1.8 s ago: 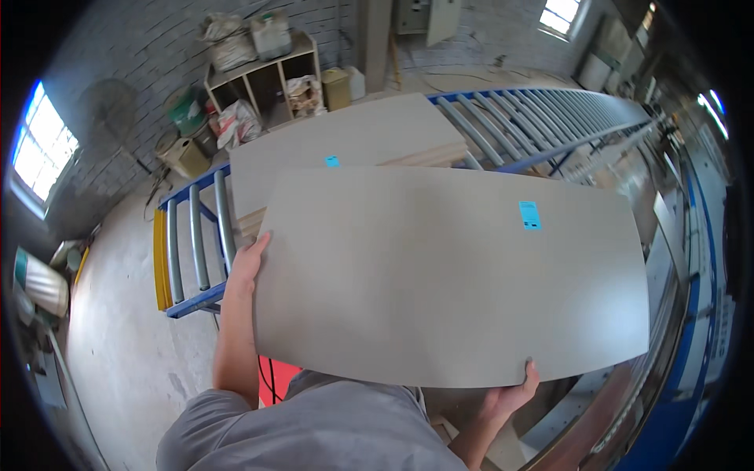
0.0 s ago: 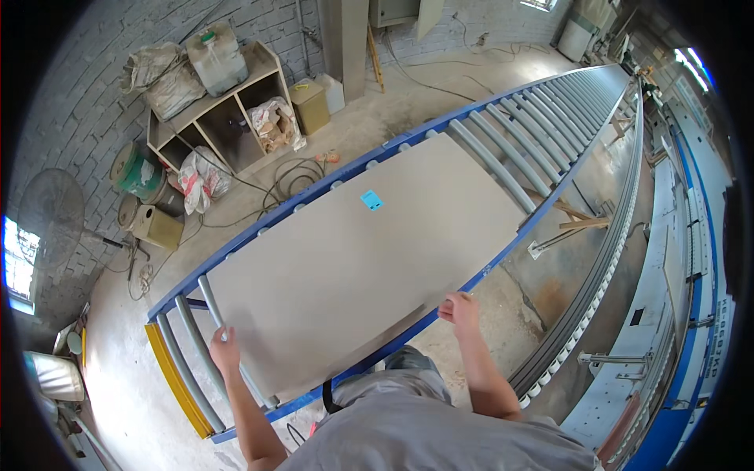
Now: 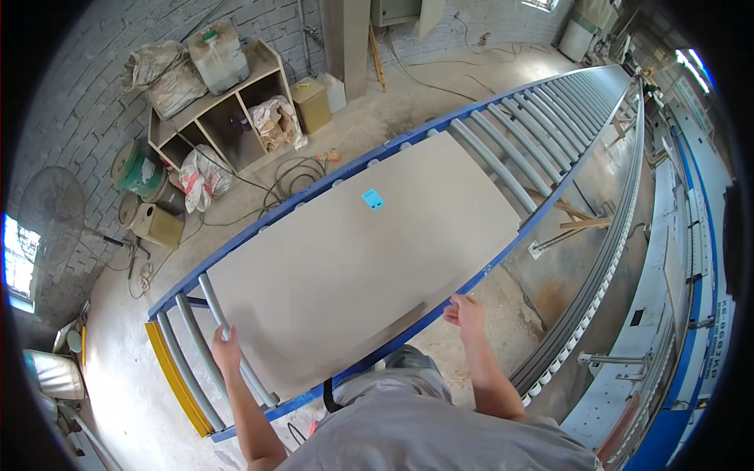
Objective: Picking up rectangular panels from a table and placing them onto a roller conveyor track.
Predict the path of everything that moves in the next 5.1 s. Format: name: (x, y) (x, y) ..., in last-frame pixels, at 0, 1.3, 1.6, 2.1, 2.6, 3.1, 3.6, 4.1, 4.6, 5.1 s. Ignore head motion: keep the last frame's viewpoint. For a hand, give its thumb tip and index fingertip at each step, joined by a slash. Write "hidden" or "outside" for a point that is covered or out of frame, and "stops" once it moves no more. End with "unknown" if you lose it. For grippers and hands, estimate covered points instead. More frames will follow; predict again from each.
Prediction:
grey rectangular panel with blue sticker: (363, 265) (361, 266) (364, 268) (365, 260) (331, 196) stops
grey rectangular panel with blue sticker: (674, 280) (674, 280) (674, 280) (674, 280) (674, 280) (674, 280) (674, 280) (674, 280) (674, 280) (594, 434)
left hand: (235, 329)/(223, 331) (252, 343)/(244, 351) (253, 342)/(241, 352) (268, 332)/(250, 319) (271, 321)/(258, 307) (397, 328)/(401, 313) (533, 434)/(544, 422) (570, 413)/(567, 402) (593, 389)/(582, 378) (589, 405)/(582, 404)
right hand: (452, 295)/(450, 296) (491, 199)/(502, 202) (492, 201)/(502, 199) (399, 270)/(411, 246) (401, 369)/(398, 353) (545, 450)/(543, 446) outside outside outside outside/(562, 467)

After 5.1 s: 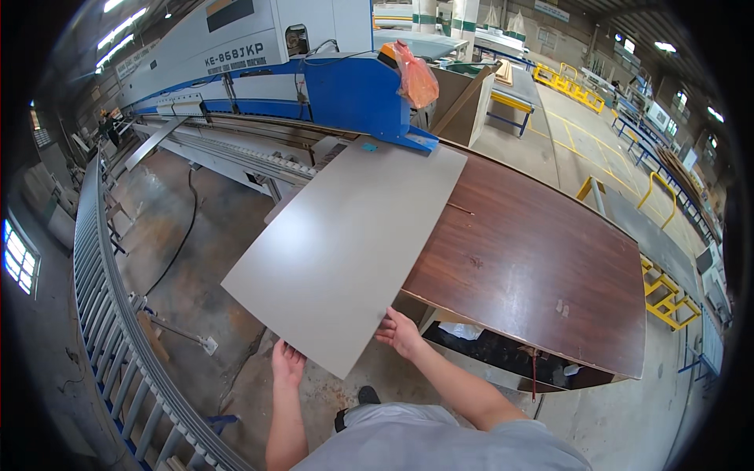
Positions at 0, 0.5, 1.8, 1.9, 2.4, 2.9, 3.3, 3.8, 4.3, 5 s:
grey rectangular panel with blue sticker: (348, 245) (356, 255) (367, 314) (364, 316) (313, 353) outside outside outside outside outside
left hand: (279, 337)/(289, 334) (277, 341)/(289, 336) (221, 338)/(225, 346) (215, 344)/(222, 351) (189, 459)/(200, 454) unknown
right hand: (388, 311)/(383, 314) (375, 328)/(373, 329) (462, 335)/(456, 329) (465, 335)/(459, 327) (462, 331)/(442, 327) (337, 436)/(314, 429) outside outside outside outside

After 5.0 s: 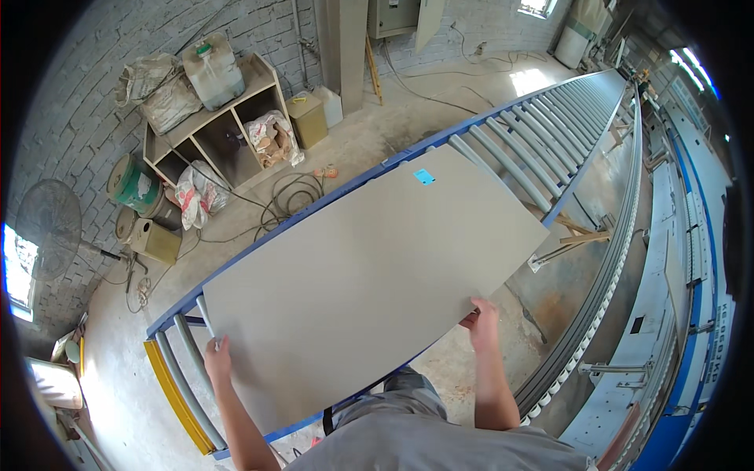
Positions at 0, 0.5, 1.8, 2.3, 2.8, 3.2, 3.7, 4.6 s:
grey rectangular panel with blue sticker: (371, 286) (361, 291) (365, 279) (359, 288) (401, 291) stops
grey rectangular panel with blue sticker: (676, 273) (676, 273) (676, 273) (676, 273) (676, 273) (676, 273) (676, 273) (624, 429)
left hand: (226, 338)/(218, 338) (258, 361)/(230, 361) (264, 386)/(245, 387) (272, 376)/(246, 372) (283, 364)/(262, 350) (401, 390)/(395, 371) (564, 446)/(570, 432) (608, 399)/(598, 399)
right hand: (478, 300)/(476, 296) (488, 265)/(492, 263) (504, 222)/(516, 226) (464, 261)/(481, 246) (387, 401)/(387, 377) (530, 454)/(529, 446) outside outside

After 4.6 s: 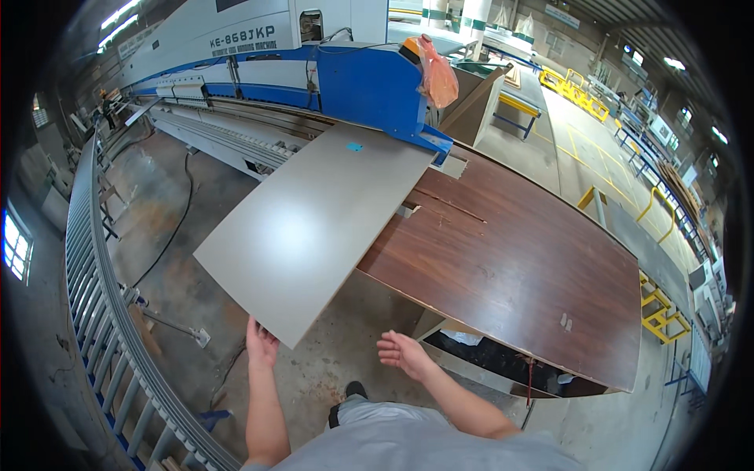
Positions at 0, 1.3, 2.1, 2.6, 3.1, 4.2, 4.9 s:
grey rectangular panel with blue sticker: (309, 224) (360, 287) (343, 345) (272, 462) outside hidden outside
left hand: (250, 317)/(262, 315) (235, 346)/(246, 348) (198, 422)/(210, 422) outside unknown
right hand: (392, 334)/(382, 339) (388, 357)/(374, 358) (457, 347)/(445, 342) (389, 388)/(366, 381) outside outside outside

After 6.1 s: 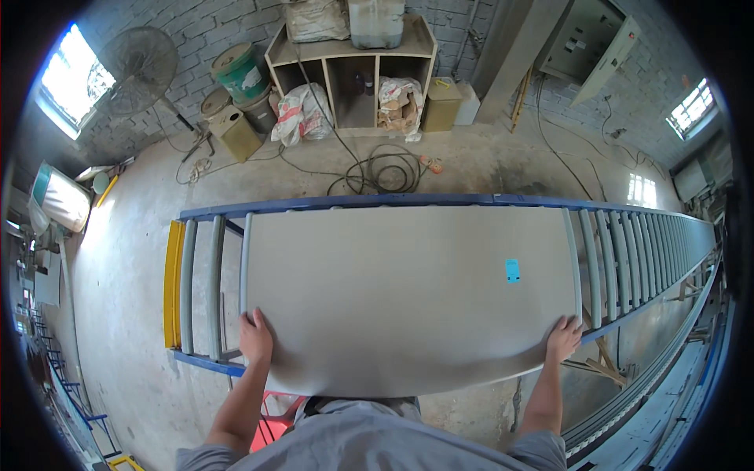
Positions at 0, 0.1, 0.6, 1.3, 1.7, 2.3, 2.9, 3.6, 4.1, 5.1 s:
grey rectangular panel with blue sticker: (418, 300) (415, 299) (411, 307) (515, 373) stops
left hand: (257, 311)/(246, 314) (269, 313)/(254, 304) (298, 317)/(289, 294) (363, 359)/(369, 337) outside/(476, 465) (477, 469)/(504, 463) (485, 463)/(512, 458) stops
right hand: (565, 318)/(575, 320) (548, 320)/(563, 315) (426, 355)/(450, 342) outside outside outside outside outside outside outside

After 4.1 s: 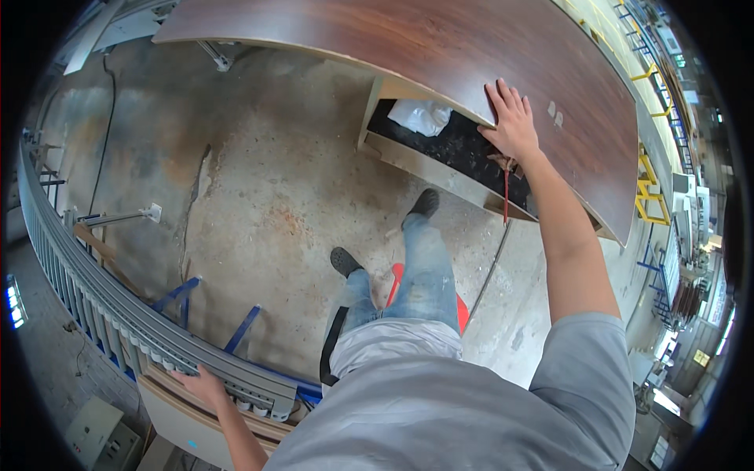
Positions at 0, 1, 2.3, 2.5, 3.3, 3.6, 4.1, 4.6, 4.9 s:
left hand: (197, 365)/(170, 369) (196, 369)/(171, 373) (204, 365)/(175, 369) (202, 362)/(174, 367) (207, 349)/(189, 363) (253, 251)/(249, 248) (315, 180)/(309, 177) (286, 164)/(287, 163) (253, 126)/(259, 128)
right hand: (485, 128)/(489, 84) (489, 127)/(491, 84) (487, 130)/(492, 87) (486, 128)/(491, 84) (474, 136)/(483, 92) (464, 127)/(471, 83) (450, 105)/(455, 73) (455, 97)/(460, 73) (457, 95)/(462, 75)

